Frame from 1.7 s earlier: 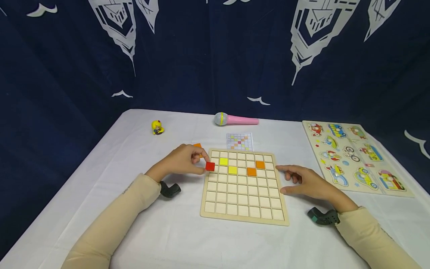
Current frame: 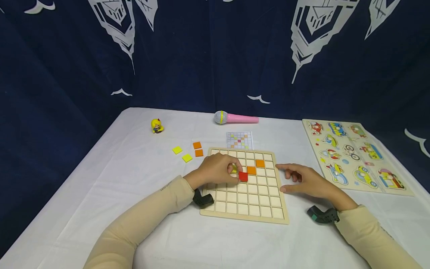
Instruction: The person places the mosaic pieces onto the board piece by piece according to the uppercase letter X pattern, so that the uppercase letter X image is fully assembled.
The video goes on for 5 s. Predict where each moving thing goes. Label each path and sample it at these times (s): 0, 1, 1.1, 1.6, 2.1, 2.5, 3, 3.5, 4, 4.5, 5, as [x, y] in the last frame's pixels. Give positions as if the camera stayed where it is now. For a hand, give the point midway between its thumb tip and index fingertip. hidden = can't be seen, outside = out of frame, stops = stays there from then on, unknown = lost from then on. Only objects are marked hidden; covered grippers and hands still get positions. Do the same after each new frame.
orange square tile: [199, 152] [199, 152] [199, 152] [199, 152] [199, 152] [199, 153] [202, 154] [204, 153] [215, 160] [228, 172] [232, 184]
left hand: [244, 177] [243, 178] [244, 177] [238, 162] [216, 148] [205, 150] [204, 154] [205, 155] [217, 162] [229, 174] [233, 185]

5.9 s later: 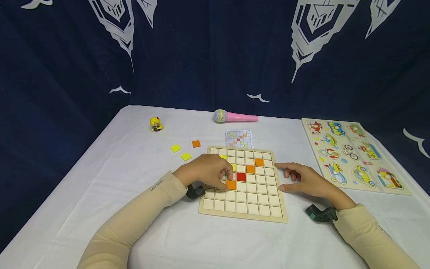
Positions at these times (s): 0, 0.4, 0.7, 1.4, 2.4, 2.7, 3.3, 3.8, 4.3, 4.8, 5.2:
yellow square tile: [175, 148] [175, 148] [175, 148] [175, 148] [177, 148] [179, 149] [188, 144] [202, 149] [219, 160] [234, 171] [245, 178]
left hand: [232, 186] [233, 182] [231, 173] [198, 143] [180, 149] [181, 150] [191, 146] [205, 151] [222, 161] [237, 172] [247, 179]

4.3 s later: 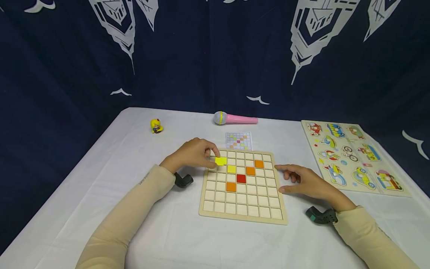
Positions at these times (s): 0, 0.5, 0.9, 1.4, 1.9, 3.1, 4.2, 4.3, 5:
yellow square tile: [220, 161] [234, 172] [245, 180] [251, 189] stops
left hand: [222, 163] [237, 174] [247, 181] [252, 189] [254, 190] [233, 154] [200, 144] stops

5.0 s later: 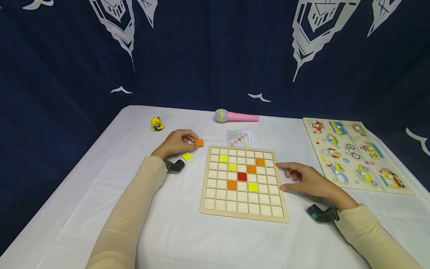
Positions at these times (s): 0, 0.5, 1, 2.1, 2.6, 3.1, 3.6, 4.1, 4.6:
orange square tile: [200, 143] [200, 140] [206, 138] [218, 176] [221, 190] [221, 193] stops
left hand: [202, 144] [202, 142] [209, 140] [220, 177] [222, 192] stops

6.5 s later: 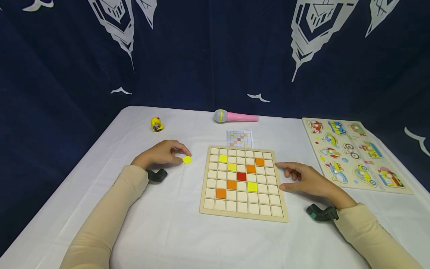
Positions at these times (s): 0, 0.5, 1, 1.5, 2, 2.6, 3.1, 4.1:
yellow square tile: [187, 160] [191, 160] [207, 164] [229, 177] [245, 192] [264, 196] stops
left hand: [189, 159] [193, 161] [208, 165] [228, 179] [246, 192] [264, 197] [265, 199] [262, 196]

